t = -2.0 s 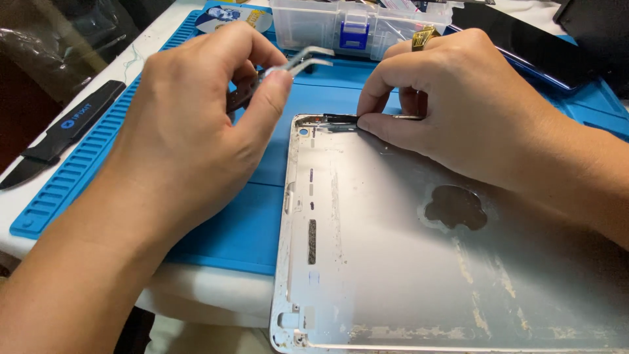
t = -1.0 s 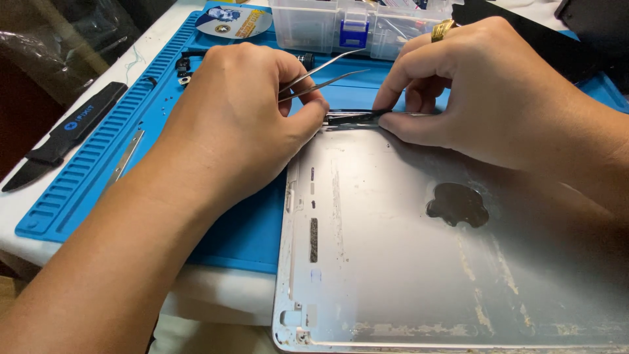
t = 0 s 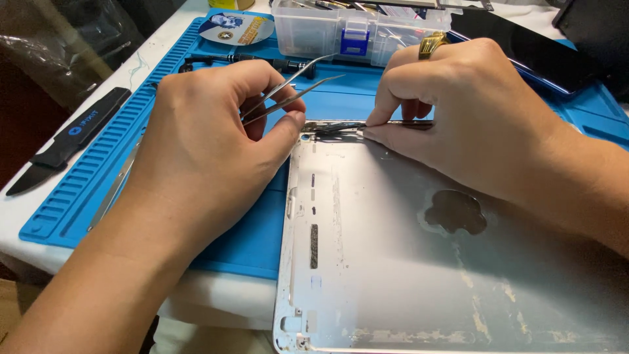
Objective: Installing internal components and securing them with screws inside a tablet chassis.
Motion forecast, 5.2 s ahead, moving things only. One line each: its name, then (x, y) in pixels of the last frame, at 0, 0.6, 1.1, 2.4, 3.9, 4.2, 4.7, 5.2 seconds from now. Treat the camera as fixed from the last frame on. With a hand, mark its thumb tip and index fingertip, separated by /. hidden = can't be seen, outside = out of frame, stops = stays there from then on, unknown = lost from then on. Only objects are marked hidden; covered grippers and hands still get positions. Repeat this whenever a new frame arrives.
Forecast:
curved metal tweezers: (275, 99) (265, 107) (270, 129) (296, 86) (270, 123) (272, 124) (274, 117) (277, 116)
black bracket with thin cable: (338, 128) (337, 132) (336, 132) (354, 115) (343, 140) (343, 140) (348, 135) (349, 133)
left hand: (293, 115)/(296, 121) (280, 110)/(278, 107) (278, 137)/(289, 125) (328, 115)/(328, 108) (280, 130)/(291, 122) (281, 134)/(295, 121) (283, 123)/(295, 115) (283, 123)/(295, 114)
right hand: (381, 133)/(386, 129) (381, 134)/(384, 129) (386, 132)/(382, 117) (375, 131)/(370, 141) (378, 135)/(386, 138) (377, 136)/(383, 137) (379, 133)/(387, 134) (383, 132)/(390, 137)

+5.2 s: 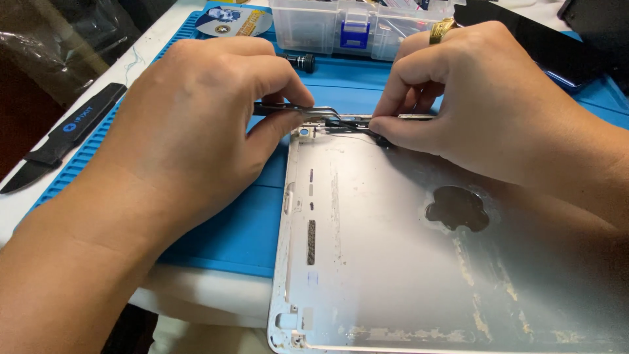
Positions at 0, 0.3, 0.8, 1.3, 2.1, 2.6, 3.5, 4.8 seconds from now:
curved metal tweezers: (279, 108) (256, 107) (260, 108) (259, 111) (289, 91) (284, 88) (286, 61) (319, 61)
black bracket with thin cable: (352, 126) (349, 124) (351, 122) (350, 122) (355, 117) (359, 104) (352, 92) (374, 80)
left hand: (285, 115)/(298, 105) (266, 113)/(275, 101) (272, 115)/(281, 106) (267, 122)/(277, 108) (327, 110)/(320, 159) (328, 107)/(330, 141) (320, 82)/(334, 130) (363, 96)/(363, 78)
right hand: (387, 125)/(394, 130) (387, 124)/(390, 127) (388, 121)/(390, 124) (392, 122)/(392, 124) (395, 115)/(400, 104) (389, 114)/(390, 88) (388, 95)/(394, 77) (390, 98)/(391, 79)

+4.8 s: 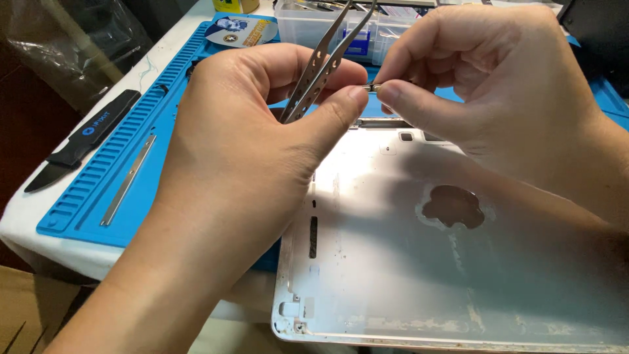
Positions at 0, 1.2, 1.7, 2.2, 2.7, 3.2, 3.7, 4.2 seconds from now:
curved metal tweezers: (320, 71) (328, 70) (312, 56) (299, 57) (290, 59) (301, 65) (317, 71) (321, 71)
black bracket with thin cable: (371, 88) (371, 90) (364, 86) (375, 78) (369, 74) (380, 69) (389, 71) (370, 114)
left hand: (360, 103)/(361, 86) (355, 93)/(360, 93) (339, 74)/(356, 113) (358, 89)/(347, 71) (348, 95)/(342, 68) (359, 104)/(350, 90) (370, 93)/(348, 107) (350, 90)/(343, 101)
right hand: (388, 104)/(388, 86) (388, 107)/(386, 87) (386, 102)/(383, 82) (388, 91)/(389, 73) (387, 93)/(389, 70) (402, 71)/(399, 79) (394, 92)/(393, 91) (385, 108)/(360, 108)

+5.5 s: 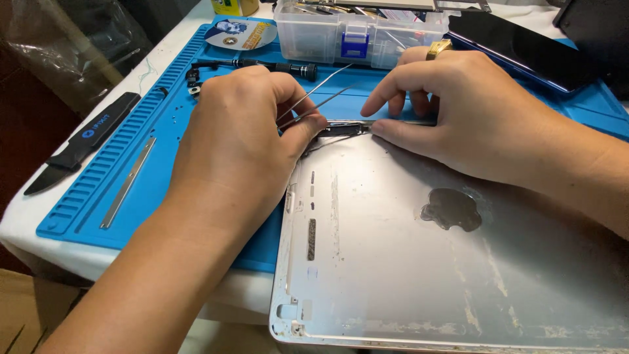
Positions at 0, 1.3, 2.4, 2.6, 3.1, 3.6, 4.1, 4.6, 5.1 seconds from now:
curved metal tweezers: (300, 105) (238, 84) (264, 120) (264, 116) (269, 106) (268, 107) (286, 107) stops
black bracket with thin cable: (341, 130) (336, 131) (335, 129) (334, 131) (330, 129) (325, 128) (328, 127) stops
left hand: (314, 116)/(311, 122) (255, 87)/(259, 73) (287, 123)/(292, 121) (284, 121)/(292, 118) (280, 111)/(287, 114) (279, 111)/(284, 114) (296, 113)/(305, 113) stops
right hand: (384, 131)/(372, 119) (371, 134)/(367, 126) (381, 126)/(370, 123) (378, 135)/(366, 123) (376, 138)/(354, 128) (379, 135)/(358, 138) (384, 139)/(363, 139) stops

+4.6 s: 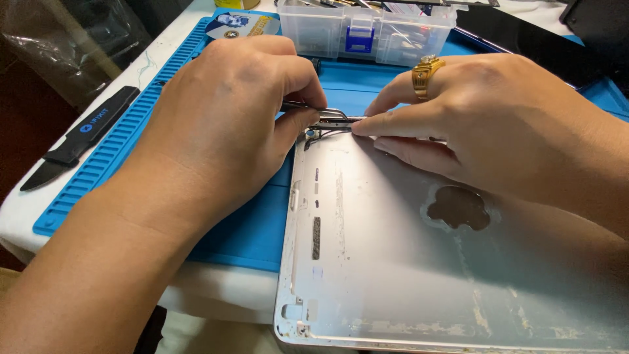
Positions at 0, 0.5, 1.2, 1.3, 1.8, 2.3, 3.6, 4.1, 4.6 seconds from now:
curved metal tweezers: (292, 104) (290, 105) (263, 109) (263, 108) (268, 114) (310, 88) (320, 101) (303, 88) (306, 85)
black bracket with thin cable: (334, 125) (338, 123) (333, 122) (333, 123) (330, 124) (345, 122) (343, 114) stops
left hand: (305, 111)/(310, 111) (303, 112)/(310, 113) (282, 113)/(286, 112) (281, 113)/(286, 113) (285, 117)/(290, 115) (323, 113)/(319, 109) (298, 111)/(316, 102) (323, 111)/(318, 107) (326, 109)/(321, 107)
right hand: (392, 139)/(372, 140) (389, 138)/(373, 138) (382, 136)/(372, 139) (382, 136)/(376, 143) (380, 136)/(358, 135) (386, 131)/(367, 129) (363, 103)/(363, 106) (362, 106)/(360, 108) (364, 122)/(360, 119)

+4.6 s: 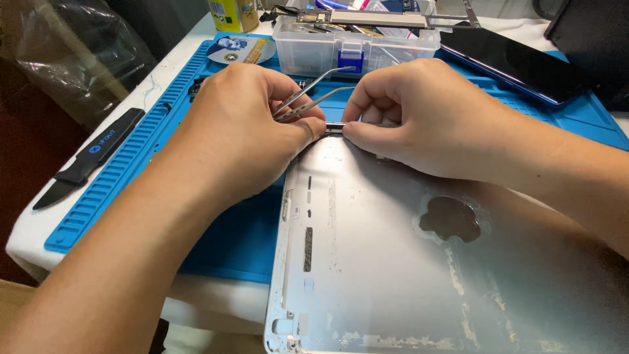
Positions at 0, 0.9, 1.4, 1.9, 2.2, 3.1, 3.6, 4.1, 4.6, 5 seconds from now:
curved metal tweezers: (297, 104) (301, 115) (305, 117) (109, 74) (262, 130) (273, 146) stops
black bracket with thin cable: (334, 129) (336, 131) (334, 131) (325, 133) (327, 135) (330, 136) (329, 139) stops
black precision screwdriver: (304, 85) (304, 85) (304, 85) (304, 85) (304, 85) (304, 85) (280, 85) (281, 59) (87, 48) (99, 85)
left hand: (315, 127)/(311, 125) (317, 127)/(314, 129) (312, 124)/(307, 124) (90, 93)/(136, 92) (264, 133)/(261, 122) (165, 80)/(179, 74) (267, 78)/(280, 69) (271, 54)/(277, 47) (53, 22)/(104, 34) (92, 51)/(106, 79)

